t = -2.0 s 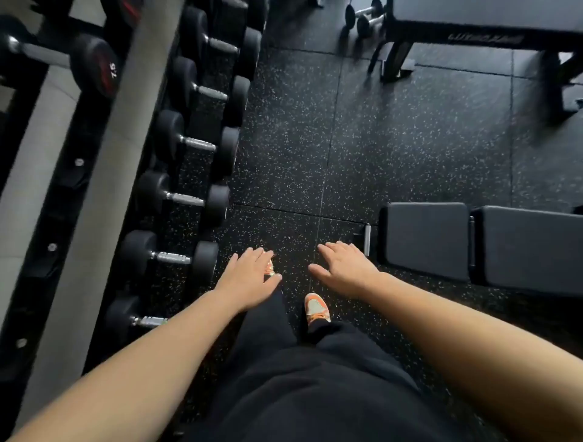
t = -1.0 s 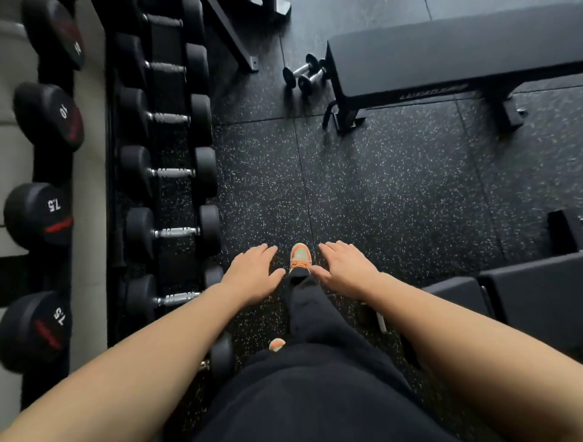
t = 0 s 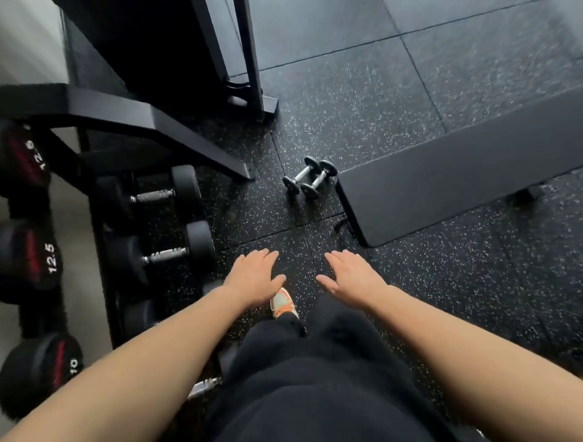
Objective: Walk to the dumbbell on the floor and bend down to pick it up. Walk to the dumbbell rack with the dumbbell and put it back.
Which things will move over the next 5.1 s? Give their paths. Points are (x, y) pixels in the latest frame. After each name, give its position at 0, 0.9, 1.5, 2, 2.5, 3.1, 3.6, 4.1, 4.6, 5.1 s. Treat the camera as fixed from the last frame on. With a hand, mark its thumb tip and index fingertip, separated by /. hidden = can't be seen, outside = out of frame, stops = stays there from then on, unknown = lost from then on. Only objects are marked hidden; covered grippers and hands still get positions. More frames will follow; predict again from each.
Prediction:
small black dumbbell with thin heads: (302, 174) (302, 174) (302, 174) (304, 177) (299, 152) (314, 104) (354, 166) (432, 342) outside outside
small black dumbbell with thin heads: (319, 180) (319, 180) (319, 180) (320, 182) (326, 170) (348, 129) (358, 237) outside outside outside
left hand: (284, 274)/(276, 248) (295, 151)/(291, 147) (306, 166)/(301, 165) (311, 173)/(306, 178) (309, 145)/(304, 153) (331, 95)/(320, 106) (376, 170)/(359, 173) (458, 373)/(432, 357) outside outside
right hand: (319, 275)/(328, 254) (307, 154)/(315, 155) (312, 173)/(319, 178) (317, 177)/(323, 182) (323, 166)/(326, 169) (348, 121)/(350, 129) (367, 224)/(363, 235) (412, 441)/(405, 441) outside outside

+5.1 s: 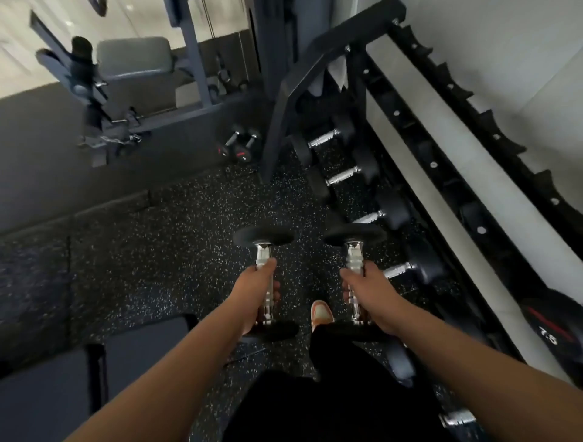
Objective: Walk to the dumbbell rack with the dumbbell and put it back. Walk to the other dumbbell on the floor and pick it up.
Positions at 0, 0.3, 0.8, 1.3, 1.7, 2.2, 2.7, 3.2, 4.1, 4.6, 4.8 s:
small black dumbbell with thin heads: (265, 284) (263, 194) (265, 96) (335, 48) (382, 41) (394, 47) (392, 50) (393, 37) stops
small black dumbbell with thin heads: (356, 283) (347, 194) (328, 111) (380, 77) (416, 71) (425, 74) (430, 80) (428, 84) hidden hidden hidden
left hand: (272, 260)/(275, 273) (272, 170)/(273, 186) (279, 79)/(278, 92) (350, 35)/(345, 48) (399, 29)/(392, 42) (412, 37)/(406, 47) (406, 40)/(402, 49) (397, 33)/(402, 35) (242, 31)/(242, 33) (191, 70)/(193, 71) (201, 78)/(202, 80)
right hand: (342, 269)/(345, 269) (335, 185)/(338, 189) (324, 106)/(326, 113) (376, 74)/(380, 81) (413, 68)/(417, 74) (422, 73)/(428, 76) (427, 78)/(434, 82) (437, 76)/(445, 87) (277, 29)/(292, 31) (223, 65)/(234, 64) (226, 76)/(236, 76)

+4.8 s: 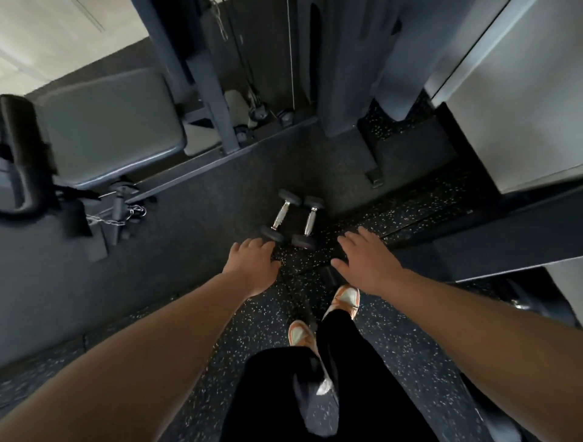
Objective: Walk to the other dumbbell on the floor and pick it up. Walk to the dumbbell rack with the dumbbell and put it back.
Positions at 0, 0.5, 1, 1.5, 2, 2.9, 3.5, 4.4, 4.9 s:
black dumbbell with thick heads: (281, 215) (281, 215) (282, 216) (282, 218) (277, 219) (344, 323) outside outside outside
black dumbbell with thick heads: (310, 222) (310, 222) (309, 222) (311, 226) (320, 230) outside outside outside outside
left hand: (279, 260)/(273, 241) (288, 222)/(288, 211) (291, 215)/(286, 204) (289, 210)/(284, 211) (286, 208)/(284, 211) (390, 315)/(380, 317) outside outside outside
right hand: (332, 258)/(341, 232) (303, 228)/(312, 218) (300, 219)/(314, 212) (307, 220)/(313, 218) (314, 224)/(319, 220) (425, 404)/(435, 413) outside outside outside

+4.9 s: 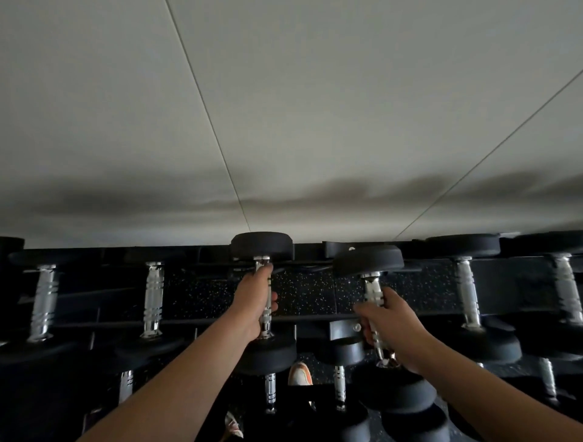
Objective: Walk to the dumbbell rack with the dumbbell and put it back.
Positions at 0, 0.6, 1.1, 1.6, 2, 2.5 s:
black dumbbell with thick heads: (378, 319) (372, 291) (357, 289) (360, 291) (362, 290) (363, 297)
left hand: (269, 264)/(274, 276) (266, 261)/(270, 270) (263, 261)/(265, 267) (265, 268)/(261, 271) (272, 280)/(261, 268) (261, 283)/(259, 270)
right hand: (354, 307)/(364, 306) (355, 281)/(360, 278) (342, 278)/(349, 276) (347, 277)/(352, 274) (350, 281)/(360, 267) (323, 278)/(336, 253)

